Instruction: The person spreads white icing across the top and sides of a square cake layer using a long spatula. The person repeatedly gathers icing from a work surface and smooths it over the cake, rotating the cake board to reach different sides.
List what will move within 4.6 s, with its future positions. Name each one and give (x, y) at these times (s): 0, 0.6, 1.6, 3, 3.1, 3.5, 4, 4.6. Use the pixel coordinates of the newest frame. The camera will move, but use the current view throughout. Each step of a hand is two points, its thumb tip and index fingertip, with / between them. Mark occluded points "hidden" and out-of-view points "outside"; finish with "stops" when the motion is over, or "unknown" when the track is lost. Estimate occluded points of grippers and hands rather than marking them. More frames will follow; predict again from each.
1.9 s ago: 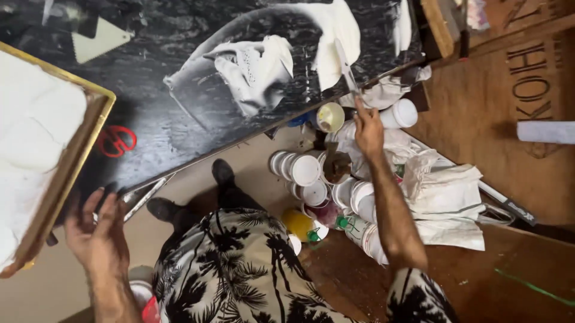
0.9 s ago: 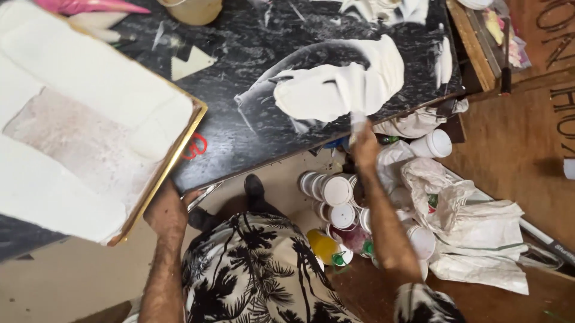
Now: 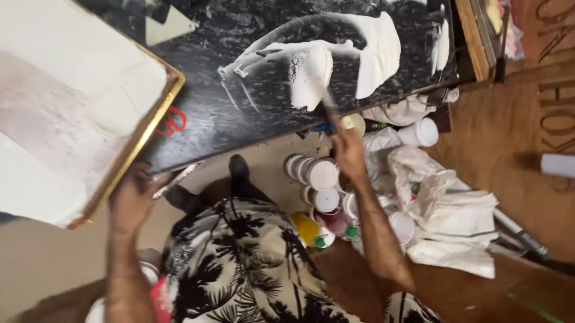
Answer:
square iced cake on gold board: (58, 103) (67, 85) (101, 79) (54, 93) (69, 92) (76, 110) (21, 97) (30, 98)
long icing spatula with blue handle: (327, 100) (262, 129) (165, 138) (311, 97) (326, 107) (348, 92) (348, 89) (364, 93)
left hand: (166, 179)/(147, 170) outside/(2, 188) outside (123, 216)/(71, 183) (87, 223)/(47, 189) (12, 234)/(48, 181) outside/(4, 182) (50, 245)/(73, 228)
right hand: (336, 137)/(336, 116) (276, 166)/(270, 138) (222, 167)/(195, 152) (313, 139)/(313, 113) (339, 145)/(336, 122) (359, 126)/(355, 104) (335, 125)/(334, 108) (362, 113)/(368, 98)

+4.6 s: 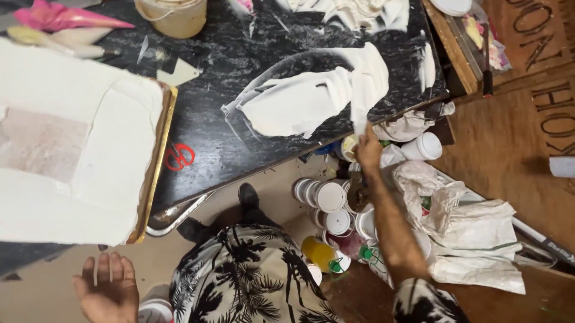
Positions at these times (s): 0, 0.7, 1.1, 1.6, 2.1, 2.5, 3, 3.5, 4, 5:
square iced cake on gold board: (58, 144) (70, 134) (89, 150) (85, 154) (89, 127) (102, 122) (95, 127) (105, 126) (104, 127) (99, 132)
long icing spatula with blue handle: (359, 115) (296, 128) (343, 113) (287, 159) (142, 105) (157, 118) (164, 148) (146, 190) (206, 115) (185, 117)
left hand: (70, 279)/(91, 262) (64, 261)/(84, 245) (50, 248)/(63, 233) outside/(49, 218) (47, 245)/(54, 209) (145, 236)/(133, 204) outside/(42, 218) (15, 266)/(72, 205) (41, 271)/(104, 205) outside/(64, 211)
right hand: (359, 133)/(363, 120) (299, 158)/(296, 134) (352, 134)/(355, 116) (296, 186)/(298, 161) (189, 136)/(162, 118) (211, 149)/(180, 132) (223, 171)/(190, 157) (210, 211)/(180, 199) (250, 163)/(237, 142) (229, 155)/(217, 132)

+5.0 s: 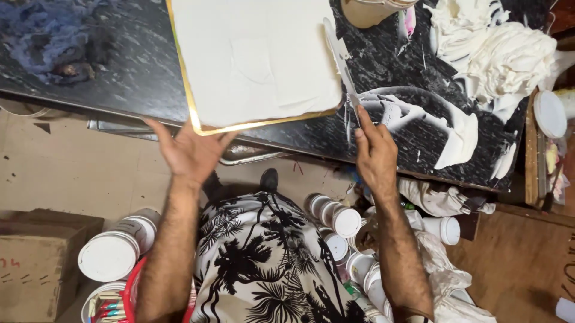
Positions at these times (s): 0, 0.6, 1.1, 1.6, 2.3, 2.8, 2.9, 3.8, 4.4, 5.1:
square iced cake on gold board: (256, 56) (247, 48) (250, 61) (249, 56) (245, 52) (252, 63) (249, 64) (250, 61) (251, 61) (235, 46)
long icing spatula with blue handle: (348, 83) (306, 78) (265, 119) (353, 78) (347, 75) (260, 129) (277, 114) (256, 130) (350, 92) (388, 106)
left hand: (144, 123)/(206, 97) (148, 116)/(207, 96) (165, 122)/(209, 102) (139, 122)/(204, 98) (156, 119)/(212, 100) (182, 127)/(222, 106) (200, 135)/(237, 115) (190, 135)/(237, 115) (161, 130)/(220, 110) (220, 131)/(230, 121)
right hand: (359, 131)/(362, 108) (331, 132)/(328, 106) (304, 166)/(295, 143) (364, 126)/(367, 103) (354, 122)/(353, 99) (298, 169)/(290, 146) (312, 157)/(305, 134) (293, 171)/(284, 149) (359, 137)/(362, 116) (382, 158)/(393, 138)

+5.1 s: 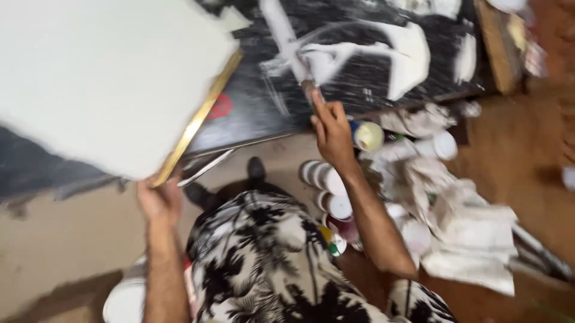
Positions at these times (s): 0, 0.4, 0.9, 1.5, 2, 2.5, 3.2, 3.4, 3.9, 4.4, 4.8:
square iced cake on gold board: (108, 72) (148, 108) (144, 95) (106, 77) (120, 84) (108, 86) (148, 132) (148, 132) (148, 132) (148, 132) (110, 52)
long icing spatula with blue handle: (296, 63) (425, 92) (357, 89) (319, 107) (369, 87) (336, 94) (331, 95) (315, 97) (375, 98) (347, 156) (331, 62)
left hand: (138, 167)/(150, 149) (205, 165)/(173, 158) (213, 165)/(169, 116) (213, 167)/(176, 137) (211, 164)/(182, 134) (203, 153)/(178, 137) (180, 246)/(184, 246) (176, 246)/(180, 246) (174, 233)/(165, 236) (174, 244)/(158, 249) (14, 165)/(50, 116)
right hand: (317, 119)/(316, 95) (425, 124)/(429, 109) (362, 125)/(364, 104) (345, 127)/(342, 121) (367, 128)/(370, 103) (342, 124)/(346, 100) (323, 136)/(330, 109) (318, 135)/(323, 117) (389, 132)/(385, 112) (358, 168)/(351, 153) (357, 89)/(341, 51)

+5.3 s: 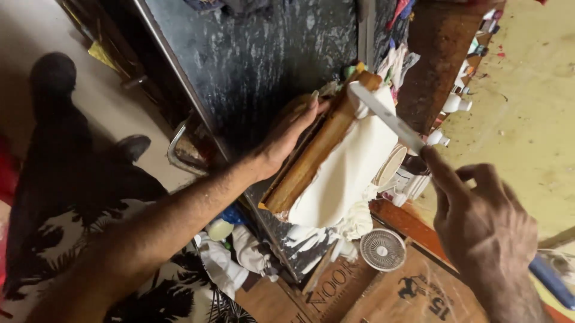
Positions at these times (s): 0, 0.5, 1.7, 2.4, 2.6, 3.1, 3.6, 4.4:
square iced cake on gold board: (334, 157) (346, 157) (289, 151) (289, 151) (289, 151) (313, 157) (347, 143) (351, 134)
long icing spatula with blue handle: (409, 136) (391, 164) (301, 271) (281, 244) (295, 247) (321, 283) (373, 190) (362, 188)
left hand: (311, 102)/(328, 101) (295, 90)/(332, 102) (208, 219)/(236, 188) (228, 221)/(257, 197) (238, 235)/(249, 209) (243, 178)/(268, 152) (240, 159)/(283, 154) (243, 148)/(290, 149)
right hand: (440, 182)/(426, 154) (430, 191)/(411, 162) (292, 286)/(300, 279) (273, 261)/(283, 253) (284, 263)/(292, 255) (318, 299)/(319, 284) (410, 233)/(397, 203) (408, 226)/(381, 195)

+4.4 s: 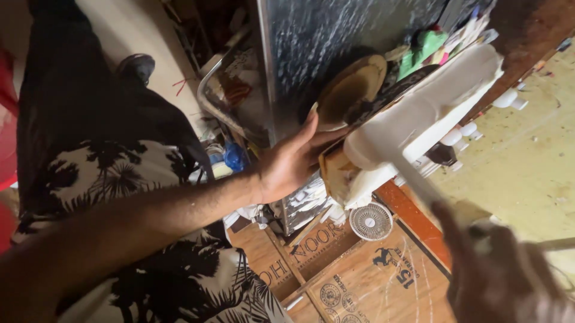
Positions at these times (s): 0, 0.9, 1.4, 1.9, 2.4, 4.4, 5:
square iced cake on gold board: (409, 121) (414, 123) (375, 117) (372, 127) (381, 108) (337, 141) (389, 129)
long icing spatula with blue handle: (420, 187) (402, 198) (305, 212) (276, 217) (292, 204) (285, 223) (474, 167)
left hand: (309, 119)/(346, 125) (337, 102)/(367, 96) (316, 158)/(323, 97) (342, 206)/(336, 131) (339, 190)/(330, 110) (373, 150)/(380, 102) (384, 80)/(392, 76)
right hand: (461, 236)/(442, 200) (450, 243)/(426, 203) (359, 261)/(385, 243) (259, 228)/(267, 223) (279, 212)/(286, 208) (283, 234)/(287, 221) (500, 225)/(501, 195)

